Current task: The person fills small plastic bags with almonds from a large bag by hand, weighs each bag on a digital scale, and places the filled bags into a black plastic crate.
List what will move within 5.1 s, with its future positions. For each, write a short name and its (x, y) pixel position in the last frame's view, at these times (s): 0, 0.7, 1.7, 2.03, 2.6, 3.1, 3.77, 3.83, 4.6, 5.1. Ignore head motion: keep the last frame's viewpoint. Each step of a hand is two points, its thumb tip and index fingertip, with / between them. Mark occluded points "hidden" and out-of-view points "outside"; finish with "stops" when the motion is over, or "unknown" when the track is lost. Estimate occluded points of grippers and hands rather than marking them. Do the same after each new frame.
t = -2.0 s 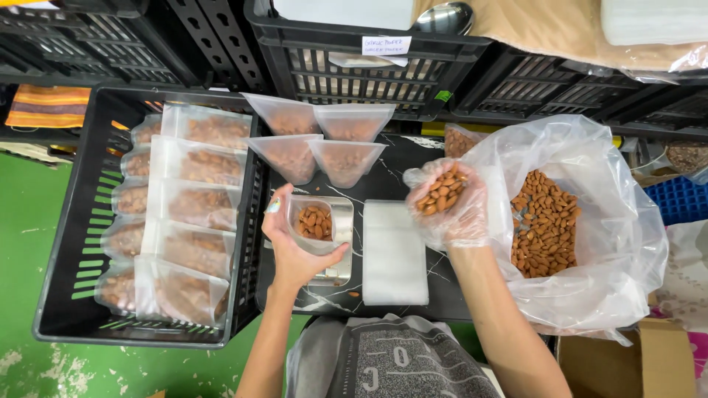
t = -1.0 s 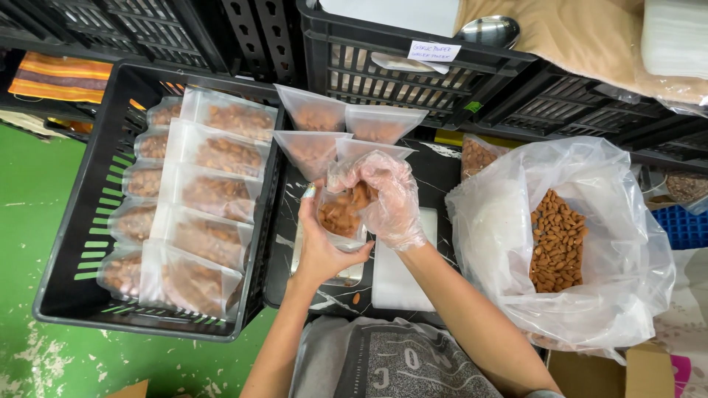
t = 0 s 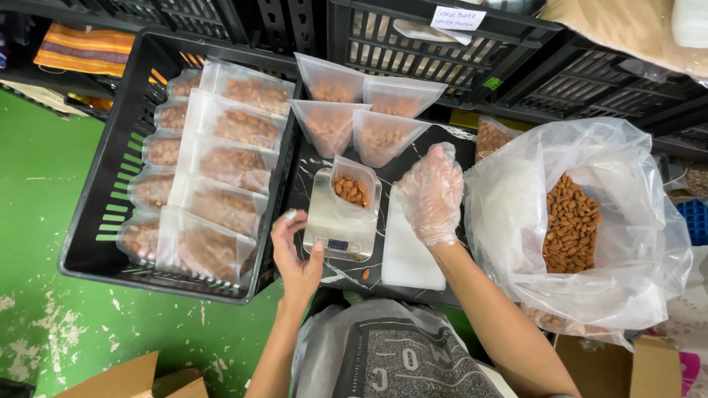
left hand: (320, 241)/(292, 215) (310, 260)/(303, 250) (271, 247)/(263, 230) (302, 252)/(299, 238) (520, 261)/(515, 261) (508, 252)/(501, 255) (324, 203)/(333, 205) (311, 203)/(319, 205) (265, 194)/(276, 195) (262, 210)/(274, 211)
right hand: (396, 191)/(390, 198) (371, 271)/(373, 271) (390, 176)/(394, 176) (475, 159)/(473, 184) (516, 230)/(516, 226) (518, 232)/(513, 235) (417, 161)/(410, 155) (385, 171)/(379, 166) (363, 164)/(361, 151) (419, 161)/(419, 195)

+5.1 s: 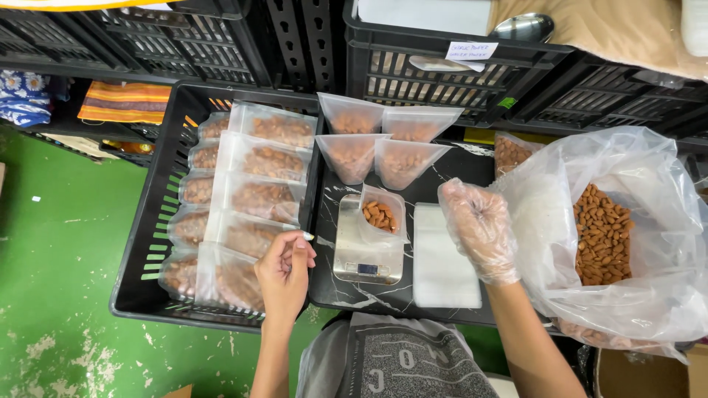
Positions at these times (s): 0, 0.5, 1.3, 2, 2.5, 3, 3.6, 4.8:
left hand: (298, 240)/(309, 240) (377, 246)/(381, 252) (522, 242)/(518, 249) (433, 247)/(436, 249) (338, 240)/(343, 245) (318, 237)/(324, 242) (320, 237)/(325, 241) (562, 271)/(558, 272)
right hand: (445, 182)/(449, 215) (537, 198)/(534, 192) (553, 244)/(543, 243) (540, 205)/(530, 204) (399, 201)/(387, 183) (393, 193)/(384, 196) (392, 200)/(391, 213) (610, 231)/(602, 229)

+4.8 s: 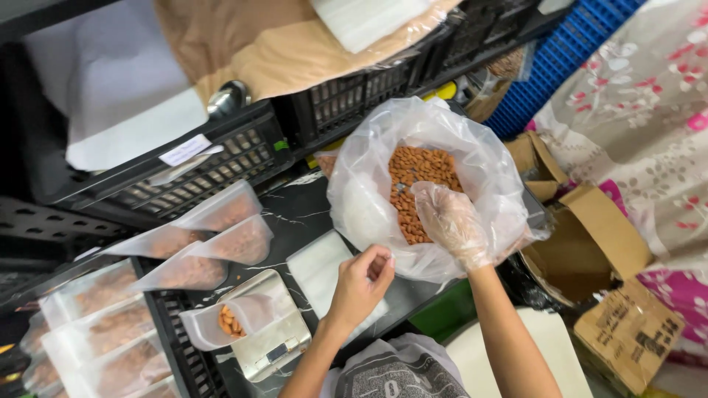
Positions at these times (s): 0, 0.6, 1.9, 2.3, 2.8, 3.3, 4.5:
small clear pouch of almonds: (228, 321) (230, 323) (220, 333) (218, 344) (217, 351) outside outside
left hand: (394, 263)/(394, 264) (204, 354)/(186, 301) (201, 334)/(199, 339) (193, 340)/(193, 346) (205, 342)/(200, 347) outside outside
right hand: (414, 200)/(413, 198) (247, 358)/(227, 293) (228, 316)/(233, 317) (244, 322)/(250, 322) (252, 327)/(259, 323) outside outside

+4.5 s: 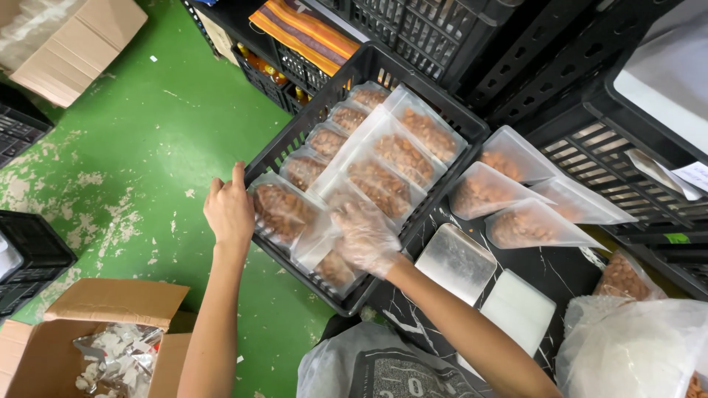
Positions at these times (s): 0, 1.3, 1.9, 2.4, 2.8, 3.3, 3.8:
small clear pouch of almonds: (485, 192) (318, 188) stops
small clear pouch of almonds: (533, 227) (533, 227) (533, 227) (521, 236) (498, 176) (343, 155) (347, 158)
left hand: (245, 198)/(238, 168) (271, 183)/(268, 180) (289, 180)/(281, 173) (467, 211)/(472, 205) (434, 171)/(431, 159) (297, 153)/(294, 148) (309, 150)/(306, 137)
right hand: (335, 237)/(333, 215) (353, 218)/(359, 218) (440, 206)/(436, 193) (544, 244)/(542, 241) (548, 204)/(534, 202) (351, 207)/(367, 190) (466, 140)/(480, 139)

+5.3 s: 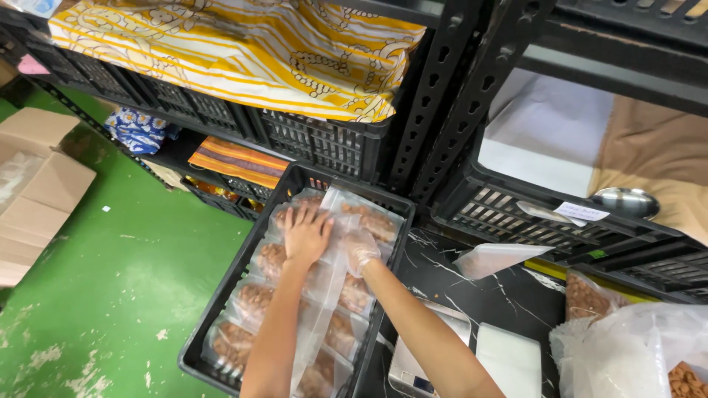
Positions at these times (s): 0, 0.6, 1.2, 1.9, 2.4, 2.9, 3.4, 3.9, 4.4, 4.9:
small clear pouch of almonds: (234, 344) (234, 344) (261, 349) (256, 349) (243, 344) stops
small clear pouch of almonds: (313, 219) (310, 238) stops
small clear pouch of almonds: (496, 260) (496, 260) (496, 260) (496, 260) (496, 260) (483, 263) (474, 256) (336, 199) (322, 207) (317, 206)
left hand: (331, 218)/(328, 212) (272, 243)/(269, 223) (234, 345)/(229, 312) (211, 338)/(214, 303) (218, 313)/(217, 293) (408, 257)/(406, 257) (428, 253)/(427, 249) (295, 189)/(289, 179) (298, 198)/(289, 181) (309, 223)/(299, 202)
right hand: (339, 239)/(346, 238) (306, 304)/(311, 259) (280, 349)/(273, 355) (290, 381)/(296, 382) (275, 357)/(272, 350) (496, 260)/(493, 238) (503, 260)/(500, 264) (374, 204)/(366, 206) (357, 205)/(368, 198) (318, 236)/(331, 199)

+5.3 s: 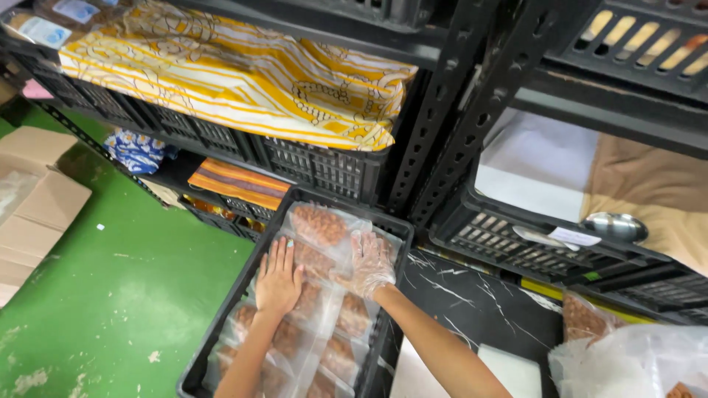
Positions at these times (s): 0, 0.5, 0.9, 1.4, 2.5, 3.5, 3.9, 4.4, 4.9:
empty clear plastic pouch: hidden hidden hidden outside outside (559, 394) (557, 393) (555, 387) (544, 386)
left hand: (303, 268)/(291, 247) (415, 299)/(412, 281) (613, 368)/(613, 366) (492, 382)/(500, 355) outside outside outside outside outside
right hand: (335, 279)/(356, 238) (414, 321)/(413, 306) (673, 380)/outside outside outside outside outside outside/(559, 396) outside/(555, 392)

